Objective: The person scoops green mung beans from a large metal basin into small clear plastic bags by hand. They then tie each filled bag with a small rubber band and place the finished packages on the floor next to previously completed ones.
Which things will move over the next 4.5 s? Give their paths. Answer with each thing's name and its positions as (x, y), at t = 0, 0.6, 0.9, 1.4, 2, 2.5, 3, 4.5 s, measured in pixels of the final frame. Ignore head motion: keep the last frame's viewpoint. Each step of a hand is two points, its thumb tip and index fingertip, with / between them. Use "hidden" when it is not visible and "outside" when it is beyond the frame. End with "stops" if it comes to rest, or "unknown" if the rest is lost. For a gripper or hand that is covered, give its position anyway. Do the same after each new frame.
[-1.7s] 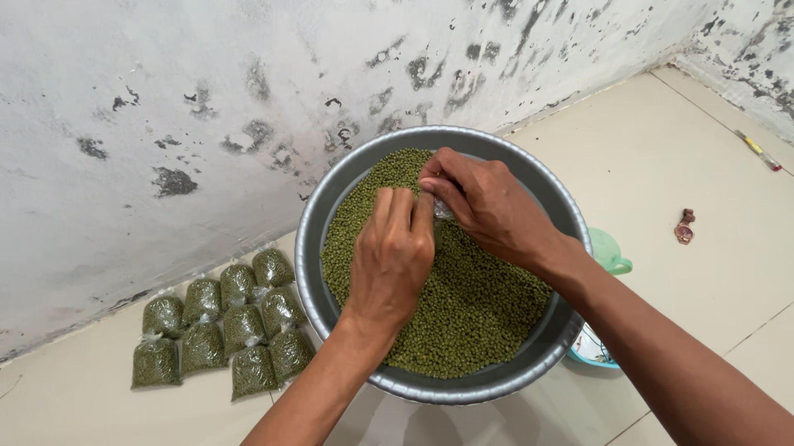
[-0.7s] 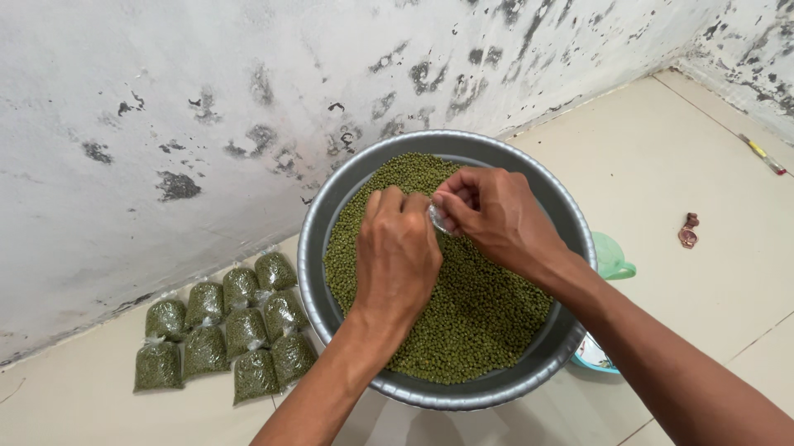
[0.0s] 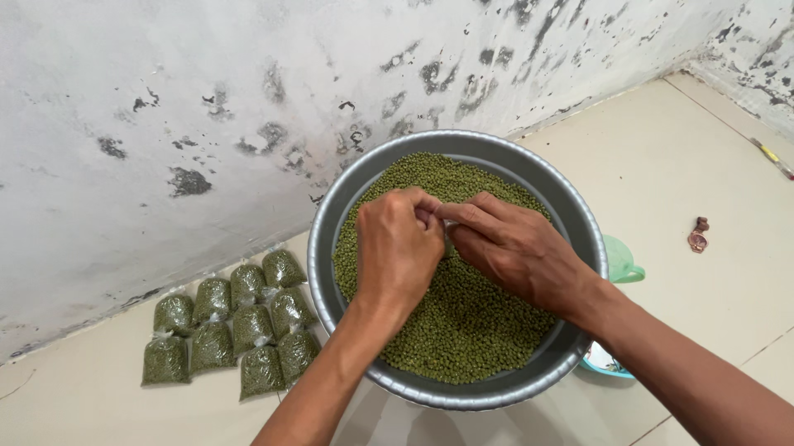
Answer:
small plastic bag filled with mung beans: (447, 239) (426, 240) (423, 241) (433, 240) (436, 236) (436, 235) (430, 235) (437, 238)
left hand: (430, 217)/(440, 213) (425, 217)/(417, 199) (422, 214)/(419, 197) (424, 216)/(418, 210) (425, 220)/(414, 203) (428, 220)/(405, 199) (425, 218)/(398, 201) (423, 210)/(401, 190)
right hand: (454, 244)/(452, 230) (459, 244)/(443, 231) (462, 230)/(438, 220) (443, 225)/(439, 212) (440, 209)/(434, 206) (449, 219)/(450, 218) (443, 226)/(448, 219) (444, 219)/(445, 210)

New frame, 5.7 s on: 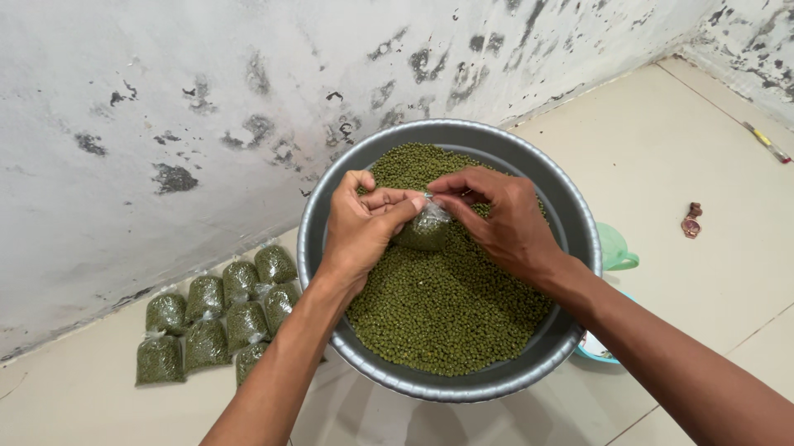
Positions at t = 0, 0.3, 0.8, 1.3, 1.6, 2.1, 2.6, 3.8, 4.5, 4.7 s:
small plastic bag filled with mung beans: (426, 227) (427, 229) (424, 223) (420, 221) (425, 216) (413, 192) (369, 202) (164, 379) (198, 393) (194, 401)
left hand: (413, 200)/(378, 185) (414, 203)/(382, 193) (414, 231)/(405, 233) (412, 215)/(395, 215) (402, 206)/(391, 182) (426, 233)/(404, 209) (388, 247)/(376, 222) (177, 389)/(169, 387) (206, 395)/(176, 385) (201, 399)/(179, 386)
right hand: (439, 203)/(436, 187) (439, 207)/(434, 195) (440, 191)/(440, 186) (437, 204)/(423, 176) (420, 259)/(416, 189) (424, 207)/(425, 193) (376, 208)/(385, 194) (155, 363)/(193, 323) (269, 394)/(263, 364) (267, 410)/(244, 373)

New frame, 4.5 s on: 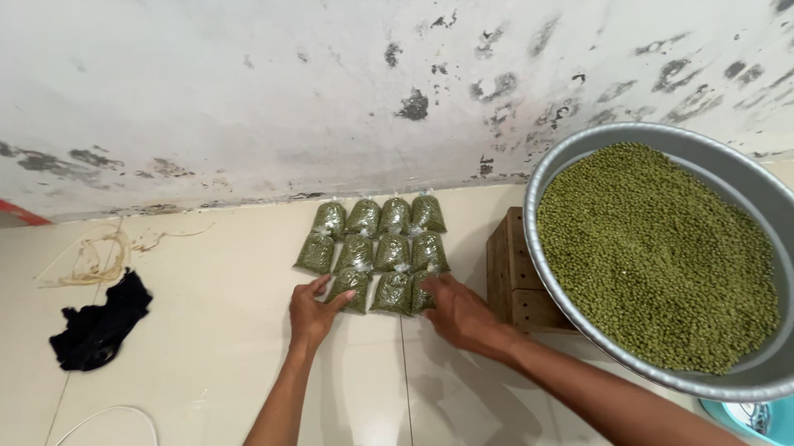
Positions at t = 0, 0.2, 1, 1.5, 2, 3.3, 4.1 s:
left hand: (354, 294)/(329, 277) (356, 294)/(339, 277) (315, 213)/(312, 217) (580, 200)/(564, 214) (718, 241)/(729, 195) (609, 305)/(598, 272) (608, 209)/(601, 205)
right hand: (428, 313)/(426, 287) (416, 326)/(405, 287) (437, 331)/(433, 315) (655, 206)/(649, 199) (791, 232)/(777, 225) (756, 247)/(712, 238) (780, 255)/(772, 260)

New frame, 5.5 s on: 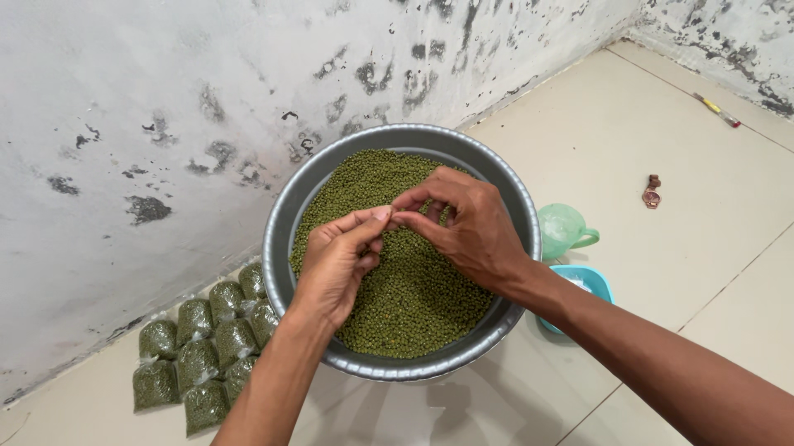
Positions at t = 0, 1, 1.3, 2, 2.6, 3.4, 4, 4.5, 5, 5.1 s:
empty clear plastic bag: hidden hidden hidden hidden hidden hidden (624, 177) (622, 116) (513, 143) (496, 163)
left hand: (383, 218)/(391, 216) (438, 200)/(453, 196) (474, 198)/(487, 193) (491, 199)/(497, 190) (569, 225)/(570, 216) (558, 262)/(553, 241) (565, 252)/(564, 246) (648, 189)/(568, 155) (499, 134)/(467, 105) (468, 143)/(466, 143)
right hand: (400, 219)/(397, 204) (526, 209)/(526, 212) (602, 242)/(611, 252) (591, 217)/(590, 219) (572, 215)/(569, 208) (583, 207)/(585, 207) (667, 143)/(672, 144) (685, 85)/(676, 84) (586, 105)/(572, 117) (559, 111)/(547, 122)

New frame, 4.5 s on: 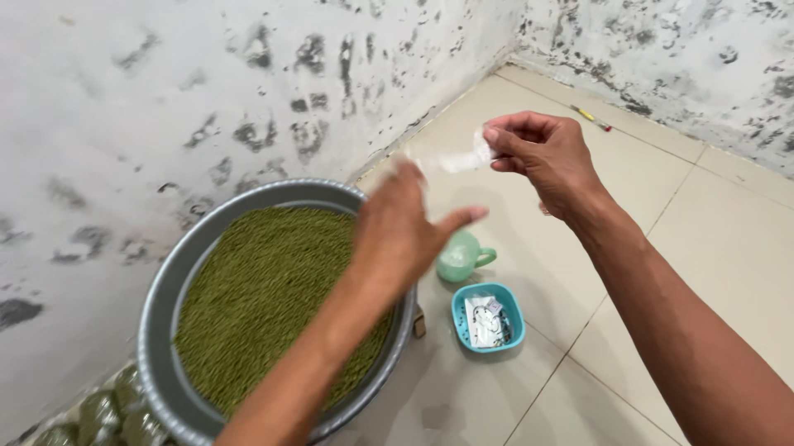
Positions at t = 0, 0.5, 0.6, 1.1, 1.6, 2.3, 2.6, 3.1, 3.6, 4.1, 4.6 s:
empty clear plastic bag: (454, 160) (341, 204) (332, 223) (205, 238) (193, 270) (196, 272) (238, 256) (203, 240) (163, 256) (173, 260) (183, 260)
left hand: (476, 224)/(415, 199) (315, 202)/(298, 174) (295, 211)/(304, 208) (123, 246)/(128, 228) (91, 262)/(95, 243) (93, 263)/(102, 246) (90, 253)/(100, 250) (205, 265)/(190, 249) (147, 267)/(131, 255) (160, 272)/(147, 259) (166, 269)/(157, 260)
right hand: (492, 130)/(491, 128) (393, 164)/(391, 173) (374, 171)/(374, 179) (270, 204)/(267, 202) (260, 247)/(272, 245) (275, 260)/(282, 266) (289, 249)/(302, 260) (233, 279)/(223, 265) (273, 282)/(275, 271) (268, 282)/(274, 274) (318, 243)/(321, 239)

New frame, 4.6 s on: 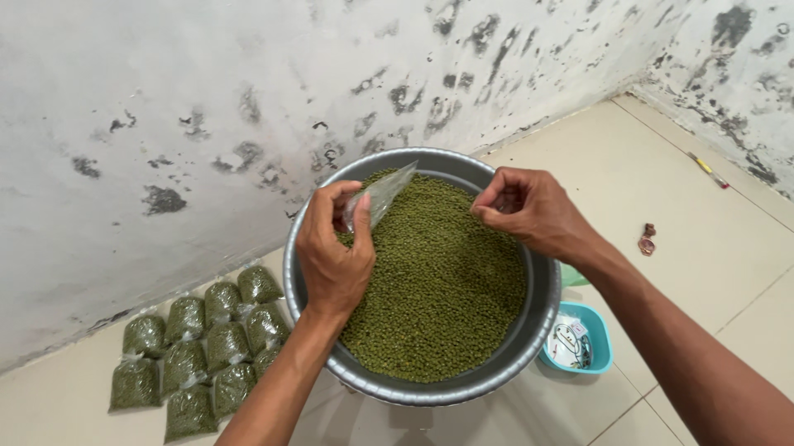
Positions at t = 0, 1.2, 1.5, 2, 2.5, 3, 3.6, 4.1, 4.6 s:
empty clear plastic bag: (381, 196) (459, 172) (478, 157) (401, 165) (404, 169) (407, 175) (413, 176) (447, 183) (413, 189)
left hand: (366, 200)/(358, 190) (442, 177)/(434, 168) (453, 171)/(452, 158) (382, 187)/(383, 177) (388, 191)/(389, 179) (390, 194)/(392, 182) (401, 196)/(396, 186) (416, 194)/(417, 178) (433, 212)/(412, 165)
right hand: (480, 215)/(483, 212) (631, 266)/(630, 268) (611, 238)/(609, 242) (481, 244)/(481, 245) (462, 252)/(463, 248) (484, 230)/(486, 235) (598, 280)/(610, 280) (442, 216)/(436, 201) (435, 205)/(426, 211)

